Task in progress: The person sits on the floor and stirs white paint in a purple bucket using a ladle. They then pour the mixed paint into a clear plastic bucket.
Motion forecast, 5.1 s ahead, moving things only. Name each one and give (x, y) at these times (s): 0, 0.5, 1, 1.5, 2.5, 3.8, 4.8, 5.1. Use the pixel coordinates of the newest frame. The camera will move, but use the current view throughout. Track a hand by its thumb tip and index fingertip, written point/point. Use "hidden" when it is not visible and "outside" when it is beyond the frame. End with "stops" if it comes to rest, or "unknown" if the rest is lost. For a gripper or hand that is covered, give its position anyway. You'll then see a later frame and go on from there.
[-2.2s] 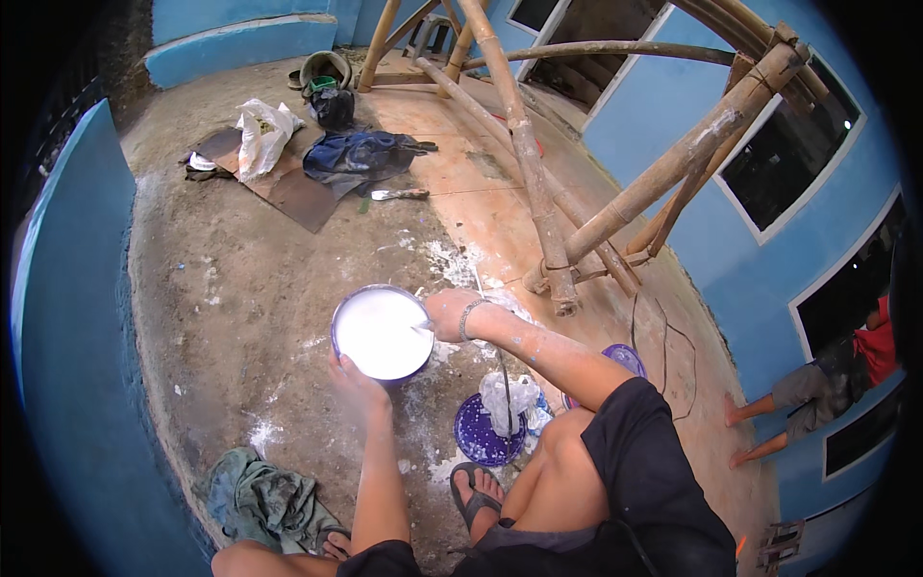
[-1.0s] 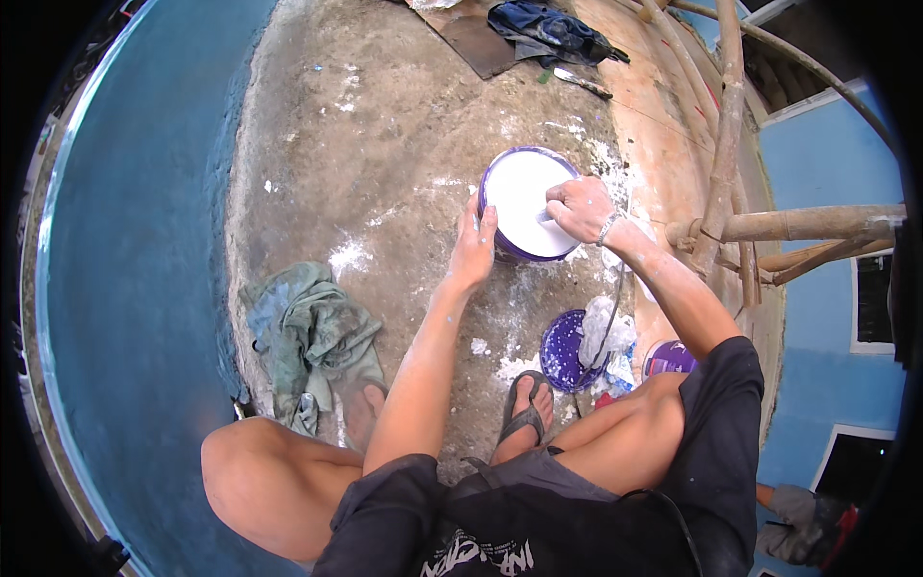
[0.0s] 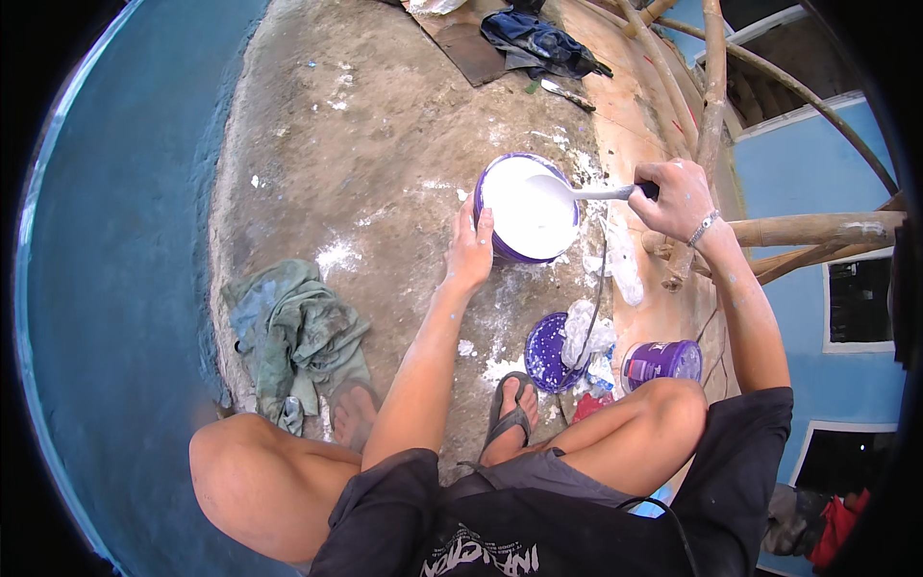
white ladle with blue handle: (588, 193) (583, 199) (566, 235) (582, 219) (576, 202) (587, 207) (555, 233) (536, 229)
right hand: (639, 192)/(649, 190) (606, 211)/(598, 201) (569, 225)/(571, 229) (602, 213)/(604, 227) (591, 210)/(599, 209) (623, 221)/(628, 220) (556, 232)/(567, 235) (542, 220)/(546, 234)

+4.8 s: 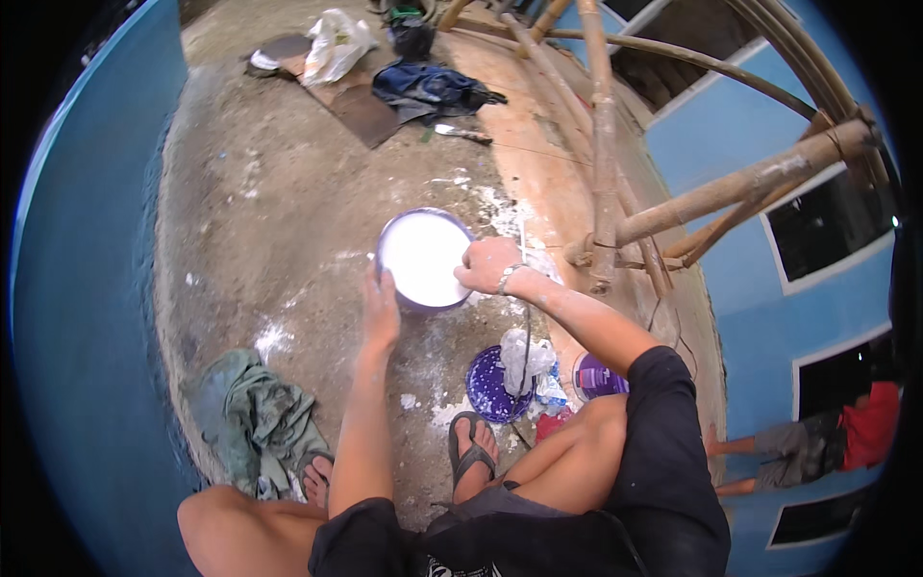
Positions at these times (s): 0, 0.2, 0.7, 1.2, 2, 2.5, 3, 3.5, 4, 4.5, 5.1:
white ladle with blue handle: (463, 270) (445, 271) (426, 245) (459, 241) (488, 250) (482, 234) (464, 259) (486, 237) (484, 238) (468, 253) (476, 239)
right hand: (463, 269)/(475, 269) (447, 261)/(456, 273) (428, 244)/(445, 239) (464, 236)/(473, 232) (494, 252)/(516, 252) (503, 235)/(524, 242) (472, 255)/(493, 268) (528, 239)/(545, 254) (523, 249)/(541, 247) (470, 254)/(486, 249) (515, 242)/(530, 256)

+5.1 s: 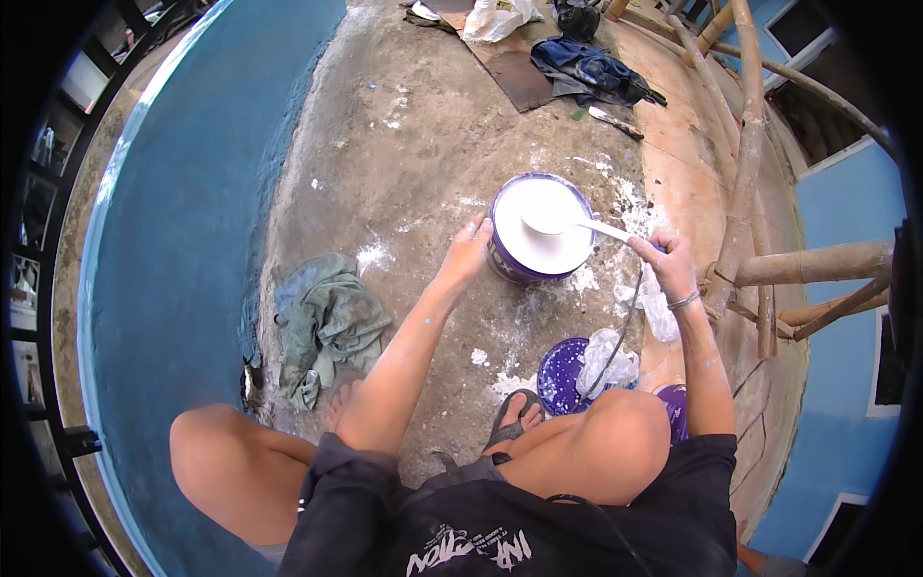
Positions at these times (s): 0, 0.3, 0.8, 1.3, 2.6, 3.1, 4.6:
white ladle with blue handle: (594, 225) (631, 195) (601, 219) (581, 253) (587, 221) (569, 237) (583, 231)
left hand: (487, 220)/(481, 215) (480, 203)/(495, 211) (511, 231)/(501, 212) (511, 237)/(498, 214) (503, 240)/(491, 214) stops
right hand: (631, 240)/(643, 259) (678, 218)/(697, 240) (630, 244)/(653, 247) (584, 251)/(598, 270) (601, 233)/(620, 238) (574, 246)/(589, 244) (581, 242)/(594, 240)

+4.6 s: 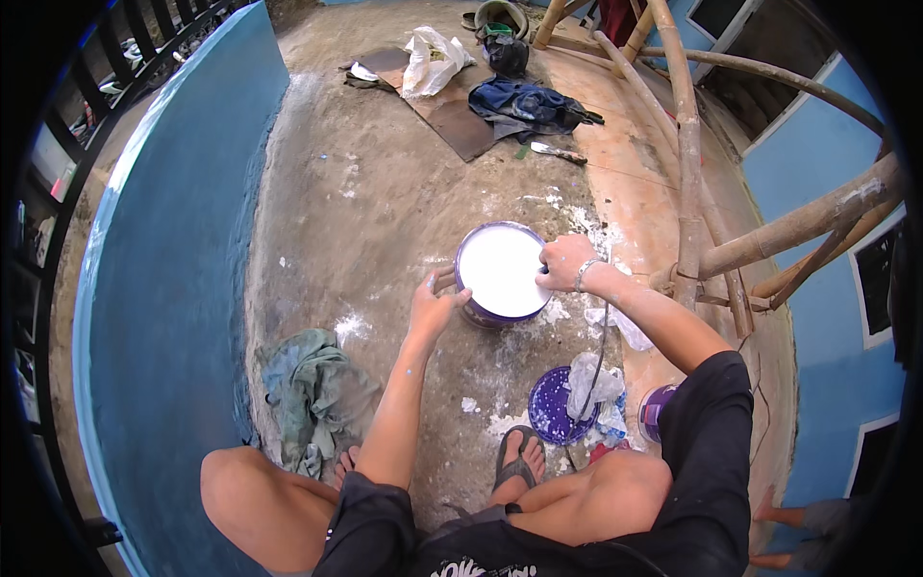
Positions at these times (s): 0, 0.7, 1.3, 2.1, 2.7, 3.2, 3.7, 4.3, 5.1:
white ladle with blue handle: (544, 268) (515, 287) (525, 249) (549, 266) (526, 291) (530, 246) (518, 277) (537, 246) (541, 281)
right hand: (544, 279)/(556, 273) (528, 284)/(531, 278) (525, 250)/(544, 245) (573, 267)/(579, 264) (540, 284)/(552, 284) (542, 238)/(551, 238) (520, 280)/(526, 272) (549, 242)/(559, 236) (551, 274)/(561, 265)

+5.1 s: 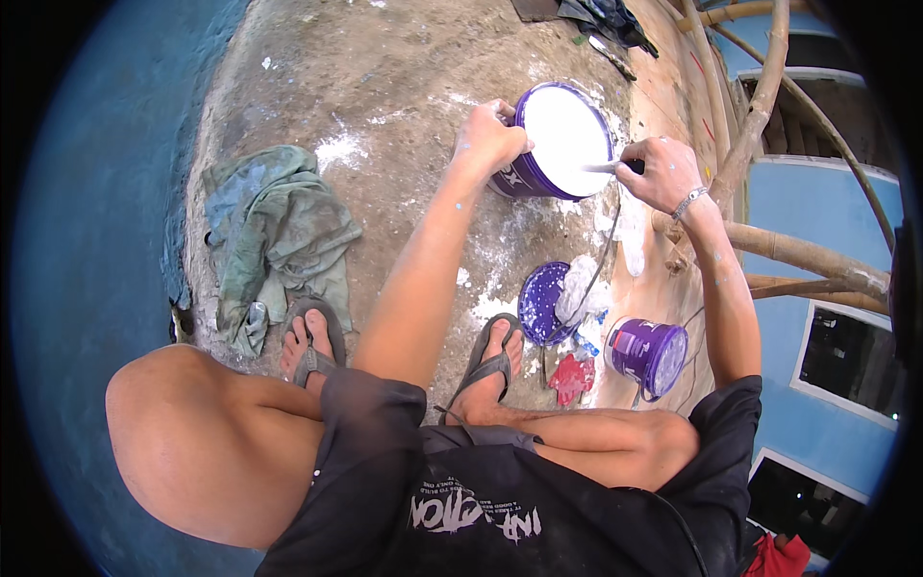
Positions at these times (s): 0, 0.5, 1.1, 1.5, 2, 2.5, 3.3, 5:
white ladle with blue handle: (604, 169) (609, 119) (609, 171) (610, 122) (603, 164) (581, 130) (608, 140) (629, 175)
right hand: (623, 168)/(629, 163) (624, 123)/(634, 125) (628, 171)/(630, 168) (614, 132)/(620, 135) (607, 171)/(614, 169) (594, 129)/(603, 131) (621, 137)/(633, 138) (660, 184)/(662, 191)

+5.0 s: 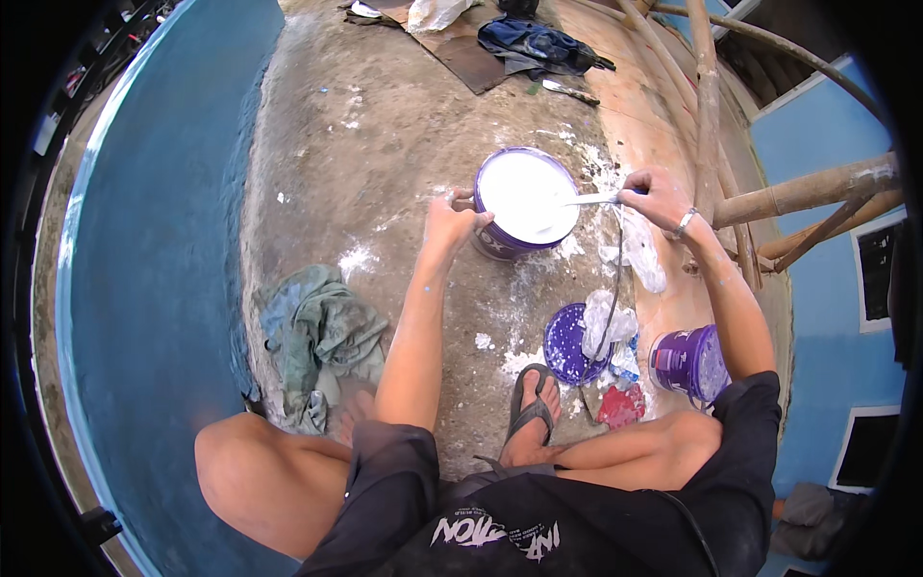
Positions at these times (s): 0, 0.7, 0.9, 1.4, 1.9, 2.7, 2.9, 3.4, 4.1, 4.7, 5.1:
white ladle with blue handle: (594, 199) (585, 188) (585, 209) (579, 194) (617, 160) (580, 209) (576, 225) (613, 192) (566, 232) (584, 222) (625, 171)
left hand: (488, 216)/(475, 196) (488, 211)/(474, 194) (487, 212)/(473, 193) (486, 213)/(473, 193) (485, 214)/(471, 193) (475, 223)/(461, 204) (482, 227)/(465, 202) (479, 226)/(463, 185) (470, 224)/(461, 183) (476, 226)/(466, 186) (479, 227)/(468, 189)
right hand: (623, 194)/(632, 199) (613, 198)/(618, 194) (589, 207)/(595, 215) (621, 198)/(620, 211) (670, 191)/(675, 187) (580, 216)/(590, 219) (576, 225)/(583, 238) (643, 229)/(646, 235) (564, 234)/(571, 239) (603, 239)/(603, 245) (662, 223)/(668, 225)

